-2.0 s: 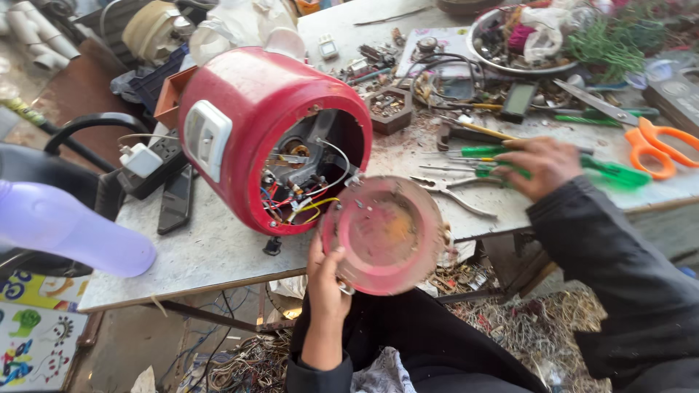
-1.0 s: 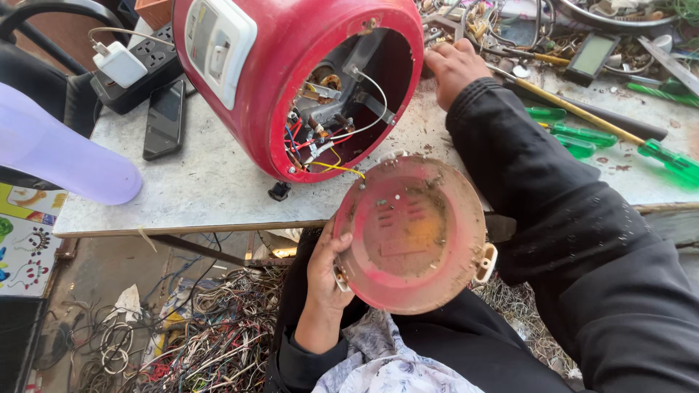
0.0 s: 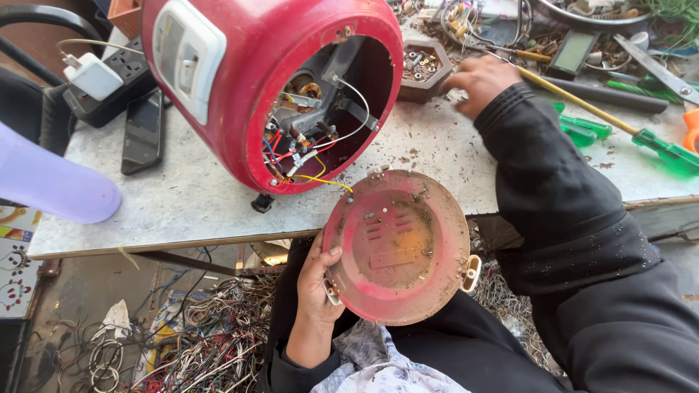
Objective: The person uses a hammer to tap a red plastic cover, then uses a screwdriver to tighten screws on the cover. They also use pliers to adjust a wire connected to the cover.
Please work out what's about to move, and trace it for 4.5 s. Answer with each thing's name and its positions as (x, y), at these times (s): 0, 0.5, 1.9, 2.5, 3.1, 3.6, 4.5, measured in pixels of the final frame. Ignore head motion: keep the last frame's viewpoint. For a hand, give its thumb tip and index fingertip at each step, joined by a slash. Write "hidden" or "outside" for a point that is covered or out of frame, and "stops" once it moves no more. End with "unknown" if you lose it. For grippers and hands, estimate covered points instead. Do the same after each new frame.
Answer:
round red cover: (395, 247) (394, 247) (424, 207) (432, 167) (460, 173) (443, 211) (450, 179)
hammer with dark handle: (595, 94) (595, 94) (595, 94) (595, 94) (574, 117) (660, 68) outside
hexagonal screw tray: (422, 69) (413, 68) (421, 123) hidden hidden hidden hidden
left hand: (336, 252)/(342, 217) (337, 250)/(342, 218) (368, 236)/(367, 198) (399, 199)/(407, 175) (429, 209)/(443, 207) (423, 278)/(391, 237) (414, 231)/(420, 218)
right hand: (454, 107)/(447, 97) (443, 71)/(427, 67) (438, 140)/(442, 61) (686, 126)/(687, 112) (613, 85)/(615, 59) outside (541, 198)/(536, 157)

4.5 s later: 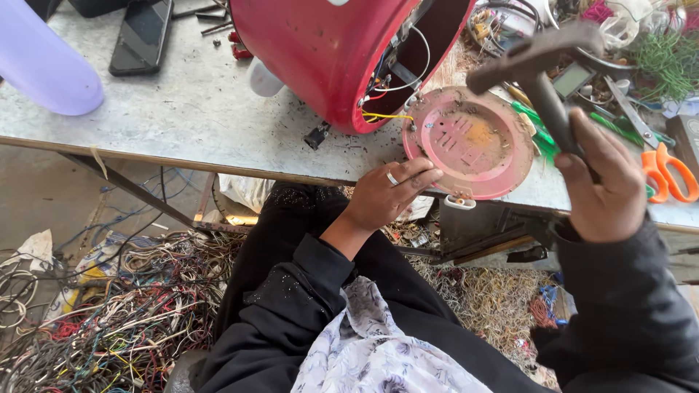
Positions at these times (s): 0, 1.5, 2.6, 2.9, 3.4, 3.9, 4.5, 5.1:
round red cover: (469, 143) (470, 141) (481, 157) (493, 147) (487, 151) stops
hammer with dark handle: (546, 98) (516, 155) (553, 116) (554, 120) (501, 119) (519, 109) (499, 121) (517, 94)
left hand: (422, 190)/(438, 173) (466, 177)/(478, 195) (469, 187)/(470, 208) (485, 183)/(489, 205) (482, 184)/(489, 209) (477, 184)/(480, 205) (470, 179)/(479, 198) (472, 180)/(469, 199)
right hand: (552, 154)/(559, 118) (556, 196)/(557, 159) (591, 169)/(600, 126) (593, 175)/(601, 133) (553, 169)/(547, 134) (556, 165)/(555, 130) (554, 154)/(541, 124) (560, 144)/(553, 123)

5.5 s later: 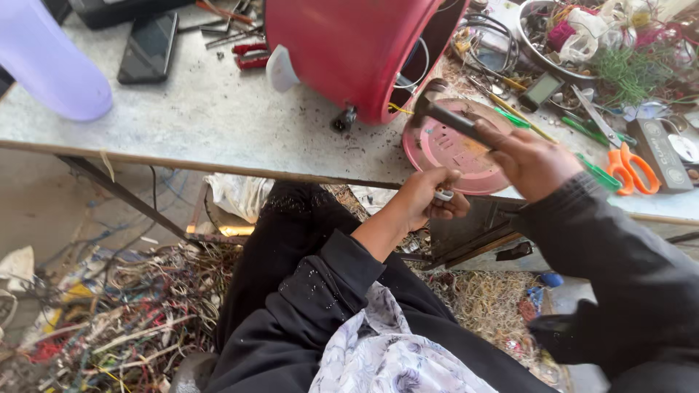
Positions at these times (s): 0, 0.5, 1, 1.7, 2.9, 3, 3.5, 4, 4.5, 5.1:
round red cover: (459, 146) (462, 147) (461, 176) (502, 148) (472, 169) (470, 173) (459, 187) (414, 218) (398, 211) (393, 210)
hammer with dark handle: (459, 121) (481, 107) (534, 102) (550, 125) stops
left hand: (453, 172)/(461, 193) (450, 174)/(459, 193) (444, 206)/(447, 216) (411, 168)/(429, 163) (415, 152)/(415, 134) (413, 150)/(413, 136) (409, 153)/(405, 149) (369, 178)/(382, 165) (374, 193)/(377, 168) (370, 202)/(369, 176)
right hand: (524, 128)/(527, 123) (521, 147)/(509, 116) (555, 126)/(550, 106) (547, 170)/(548, 153) (505, 208)/(501, 194) (502, 214)/(503, 195) (488, 224)/(487, 215) (446, 270)/(435, 239) (525, 141)/(522, 131) (533, 149)/(527, 140)

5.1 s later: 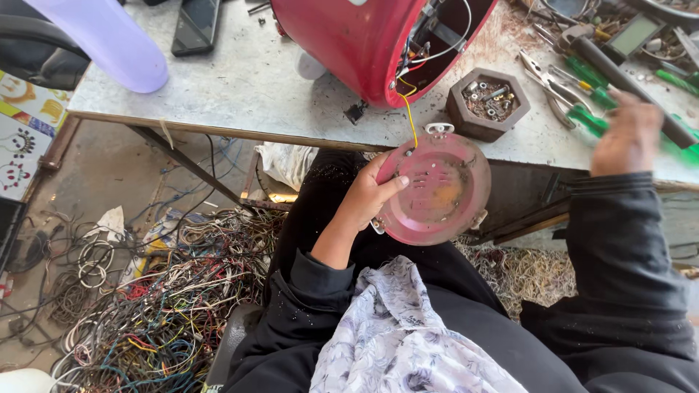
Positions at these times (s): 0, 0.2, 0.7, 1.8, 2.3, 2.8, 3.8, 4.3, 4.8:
round red cover: (431, 189) (429, 186) (425, 184) (371, 160) (364, 119) (359, 119) (364, 120) (369, 95) (396, 98)
green-handled screwdriver: (584, 117) (570, 112) (632, 111) (489, 180) (469, 169) (490, 221) (479, 213) (480, 209) (485, 200)
left hand: (406, 180)/(408, 151) (408, 179)/(409, 150) (388, 183)/(389, 168) (380, 211)/(386, 194) (386, 165)/(379, 147) (399, 176)/(387, 154) (391, 166)/(381, 134) (382, 152)/(377, 129) (395, 149)/(390, 131)
right hand: (623, 115)/(616, 104) (570, 130)/(585, 109) (628, 141)/(637, 119) (460, 184)/(440, 161) (453, 183)/(429, 166) (483, 226)/(461, 212) (473, 214)/(444, 213) (474, 208)/(441, 209) (477, 200)/(443, 200)

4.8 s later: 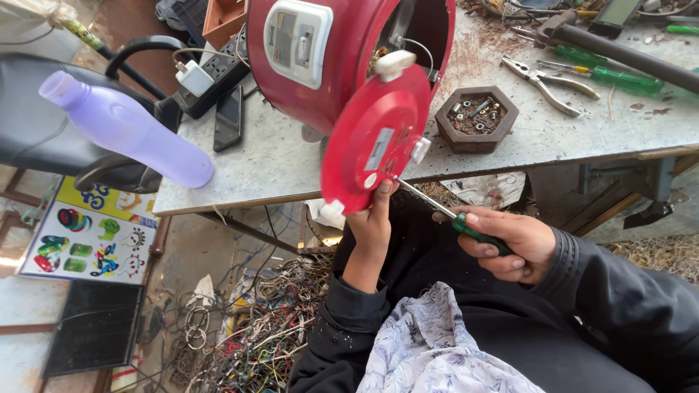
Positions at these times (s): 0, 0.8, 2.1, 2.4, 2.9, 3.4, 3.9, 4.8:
green-handled screwdriver: (457, 219) (443, 210) (431, 191) (443, 198) (435, 186) (438, 193) (444, 198) (461, 181)
right hand: (473, 214)/(442, 220) (453, 222)/(441, 202) (457, 217)/(441, 187) (451, 213)/(438, 183) (470, 219)/(438, 183) (464, 213)/(443, 196) (453, 211)/(451, 191) (465, 197)/(470, 180)

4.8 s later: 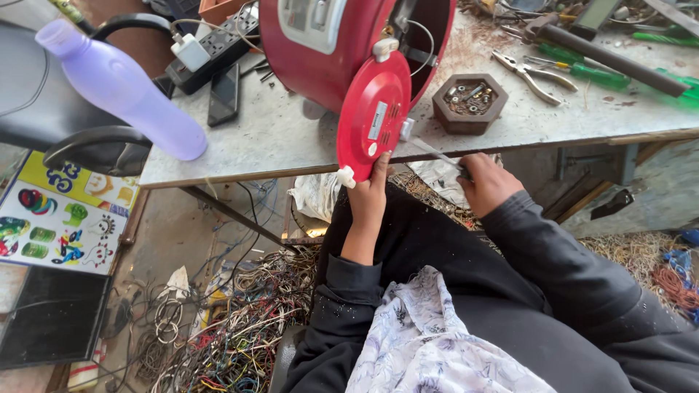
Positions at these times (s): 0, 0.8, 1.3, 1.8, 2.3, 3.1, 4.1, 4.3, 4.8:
green-handled screwdriver: (454, 165) (448, 166) (463, 192) (452, 182) (454, 183) (456, 166) (450, 176) stops
left hand: (384, 155)/(381, 148) (396, 162)/(396, 153) (389, 160)/(389, 150) (391, 159)/(392, 149) (391, 161)/(392, 151) stops
right hand: (458, 179)/(463, 164) (444, 188)/(436, 158) (470, 204)/(462, 185) (462, 187)/(449, 177) (465, 186)/(452, 178) (458, 176)/(457, 156) (456, 184)/(458, 169) (456, 180)/(465, 174) (452, 188)/(467, 178)

